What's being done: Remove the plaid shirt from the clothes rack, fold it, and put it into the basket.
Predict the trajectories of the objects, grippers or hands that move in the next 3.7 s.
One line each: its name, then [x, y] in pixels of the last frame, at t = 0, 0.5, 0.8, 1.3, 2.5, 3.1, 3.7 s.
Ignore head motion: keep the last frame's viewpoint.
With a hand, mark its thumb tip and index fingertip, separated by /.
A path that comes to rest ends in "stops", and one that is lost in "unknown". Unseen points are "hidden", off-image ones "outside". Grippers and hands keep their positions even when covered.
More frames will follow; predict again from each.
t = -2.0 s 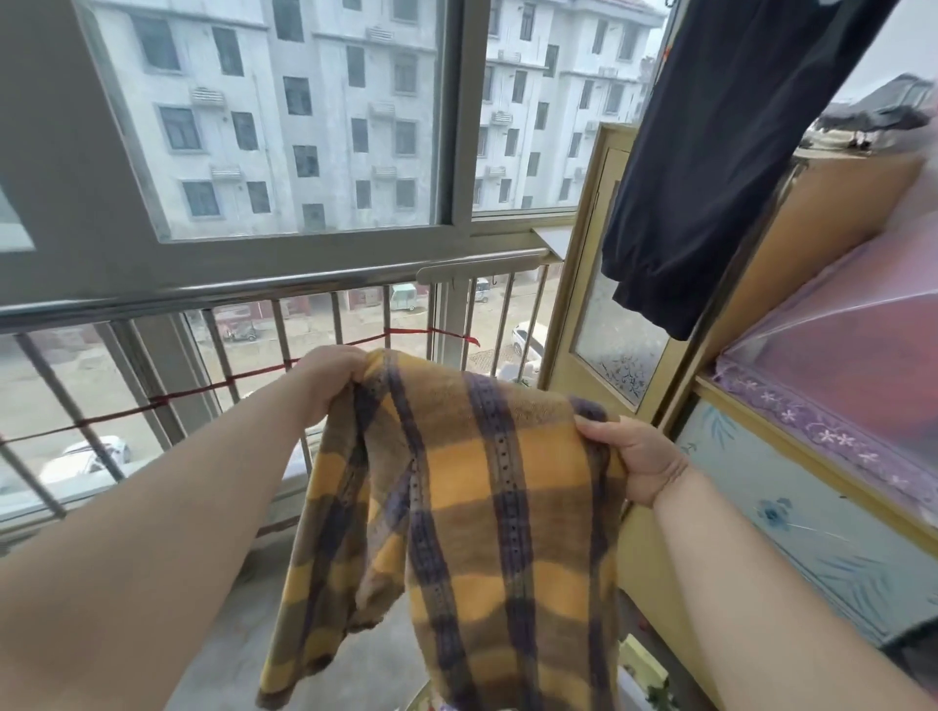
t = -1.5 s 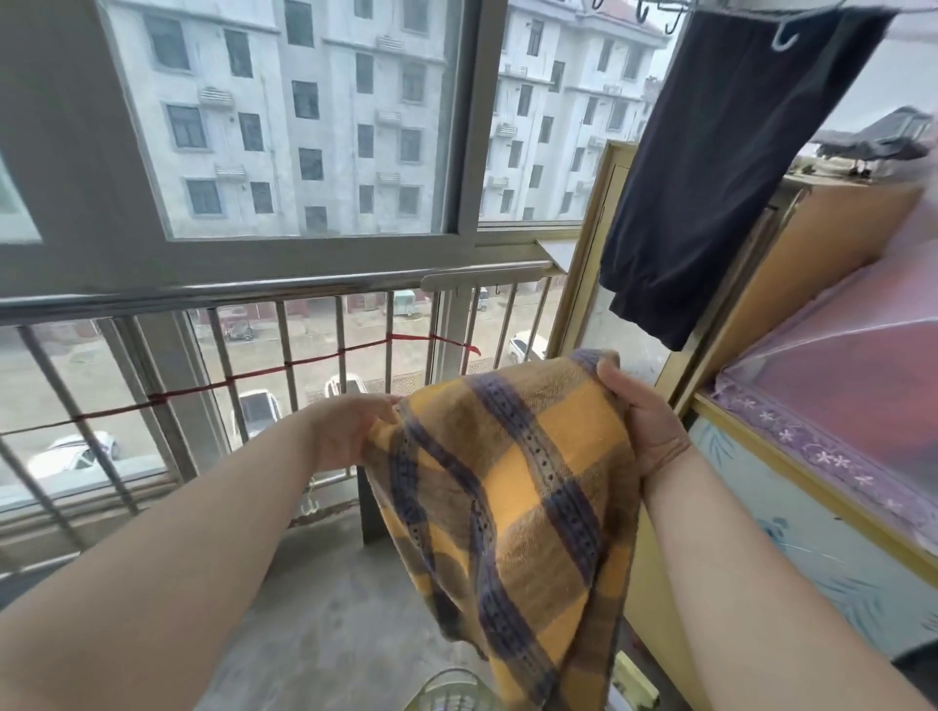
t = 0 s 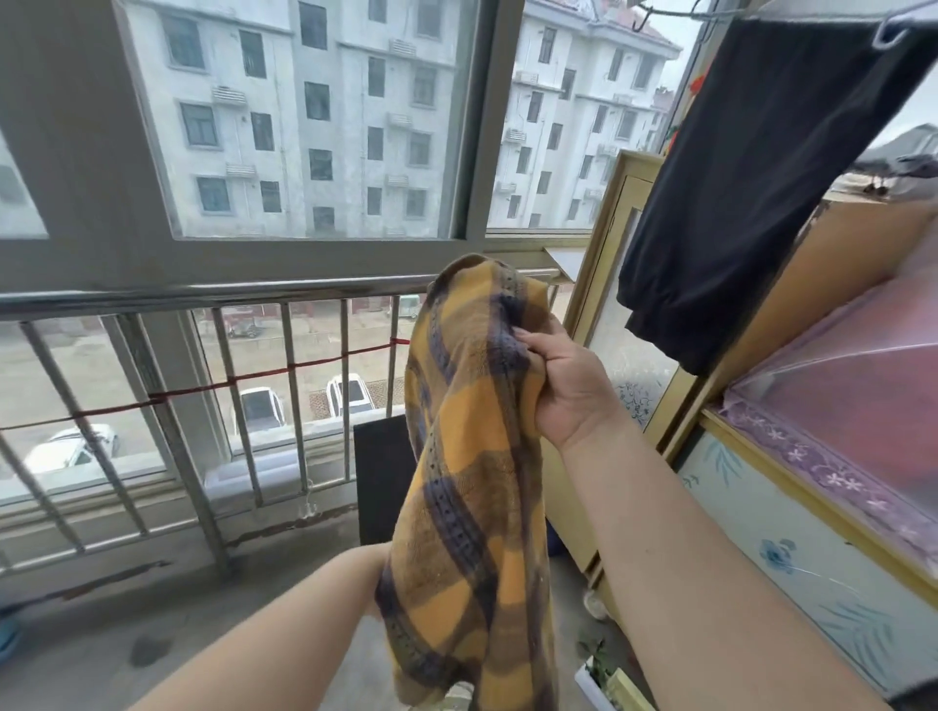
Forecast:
yellow plaid shirt: [472, 476] [488, 459] [484, 456] [517, 484] [500, 485] [489, 556] [473, 443]
right hand: [508, 336]/[501, 301] [556, 336]/[555, 298] [603, 350]/[602, 316] [632, 405]/[628, 382] [551, 460]/[539, 452] [559, 477]/[549, 453] [550, 427]/[523, 413]

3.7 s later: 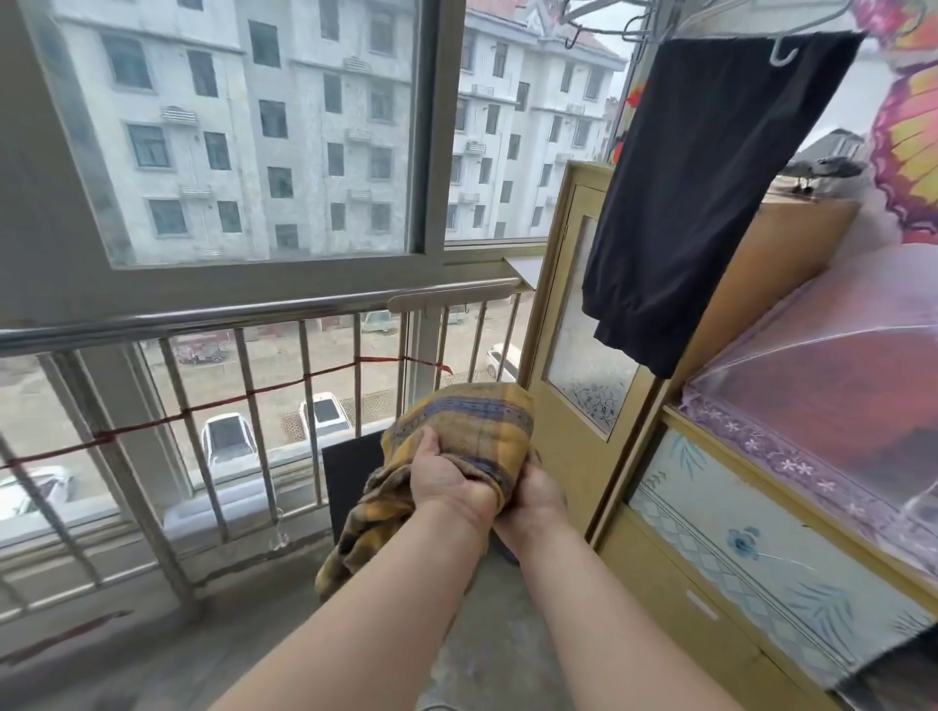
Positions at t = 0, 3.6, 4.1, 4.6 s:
yellow plaid shirt: [432, 462] [410, 460] [429, 517] [445, 563]
right hand: [510, 439]/[482, 426] [400, 462]/[398, 444] unknown

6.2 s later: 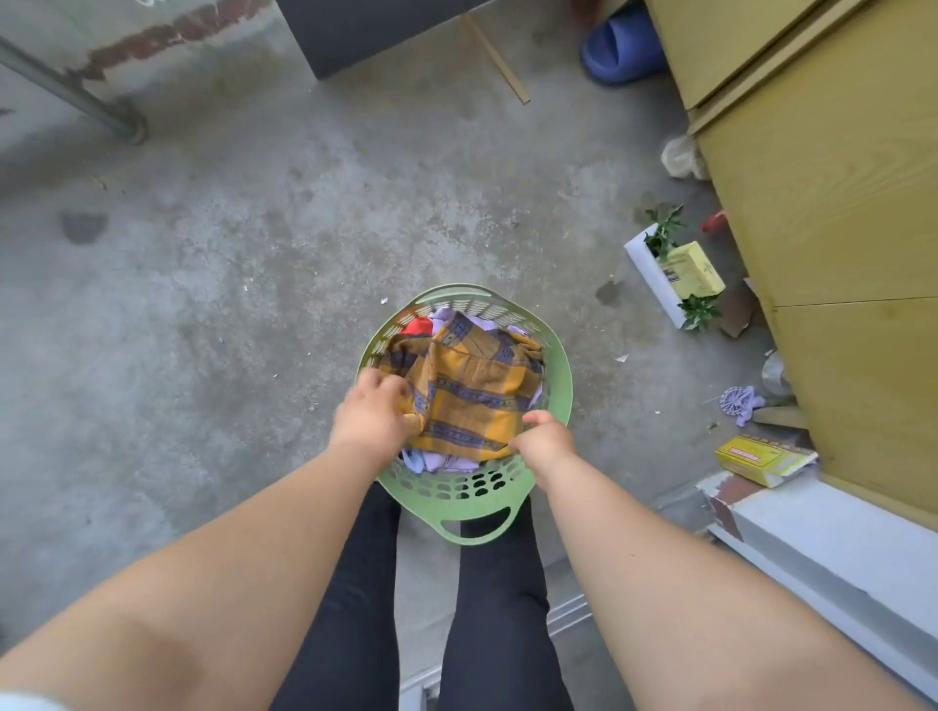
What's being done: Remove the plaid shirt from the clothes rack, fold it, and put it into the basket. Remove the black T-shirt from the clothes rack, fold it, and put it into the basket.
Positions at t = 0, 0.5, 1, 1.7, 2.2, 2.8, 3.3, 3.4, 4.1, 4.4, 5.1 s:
yellow plaid shirt: [462, 388] [450, 379] [452, 377] [478, 440] [478, 440] hidden hidden hidden hidden hidden hidden
left hand: [397, 415]/[406, 388] [420, 419]/[411, 379] [420, 376]/[403, 364] [470, 349]/[469, 344] unknown
right hand: [515, 443]/[521, 418] [469, 418]/[449, 371] [465, 395]/[439, 358] [514, 349]/[505, 323] unknown

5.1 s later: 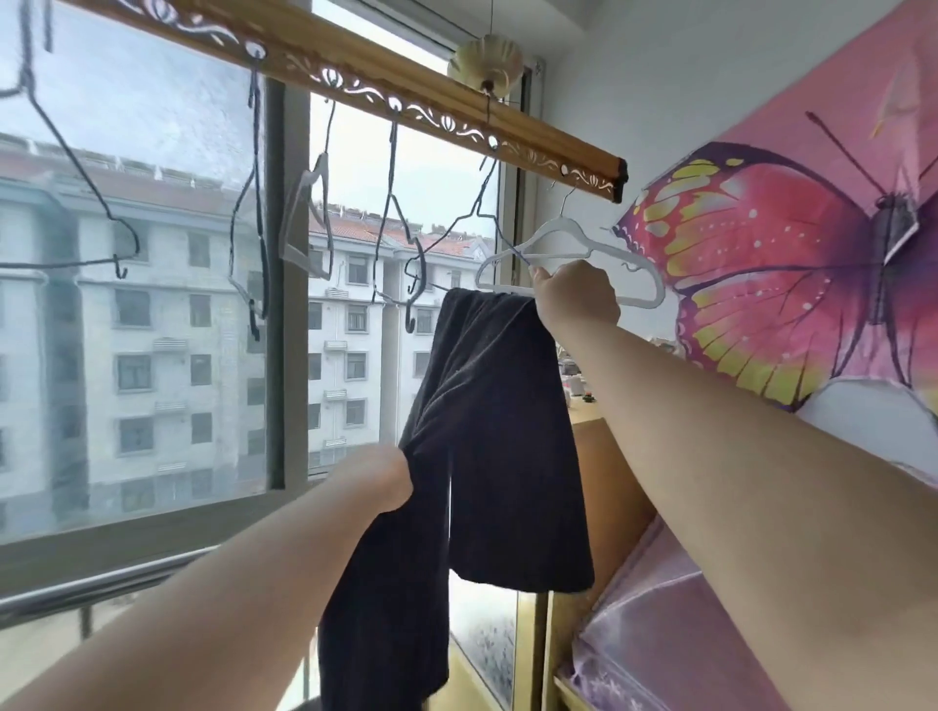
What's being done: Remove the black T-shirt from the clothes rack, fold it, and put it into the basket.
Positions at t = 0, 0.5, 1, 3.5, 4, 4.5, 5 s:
black garment: [462, 469] [319, 498] [182, 565] outside outside outside outside
left hand: [386, 475]/[389, 481] [181, 532]/[178, 529] outside unknown
right hand: [543, 262]/[559, 282] [507, 269]/[529, 286] [496, 277]/[517, 299] [232, 551]/[233, 581] [179, 568]/[202, 573] [254, 572]/[278, 565] [170, 660]/[204, 616]

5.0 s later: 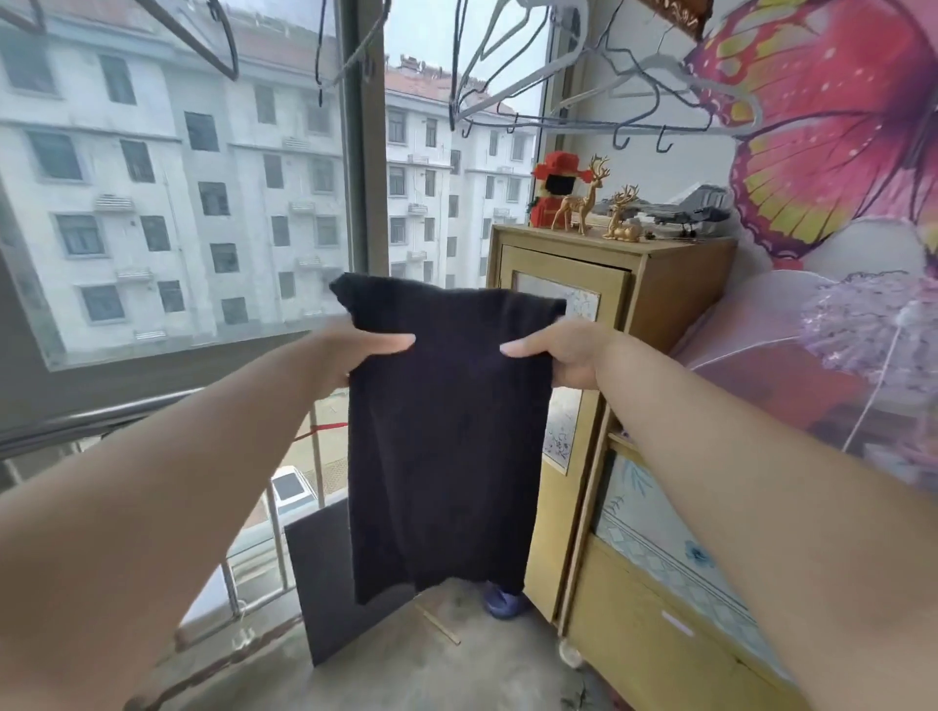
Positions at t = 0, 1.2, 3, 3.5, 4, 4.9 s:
black garment: [447, 432] [447, 523] [446, 481] [448, 491] [423, 565] outside
left hand: [416, 337]/[397, 321] [430, 421]/[444, 386] unknown
right hand: [502, 350]/[499, 336] [478, 378]/[476, 382] [481, 340]/[466, 364] [509, 396]/[513, 398] [477, 452]/[485, 463] [516, 709]/[510, 702]

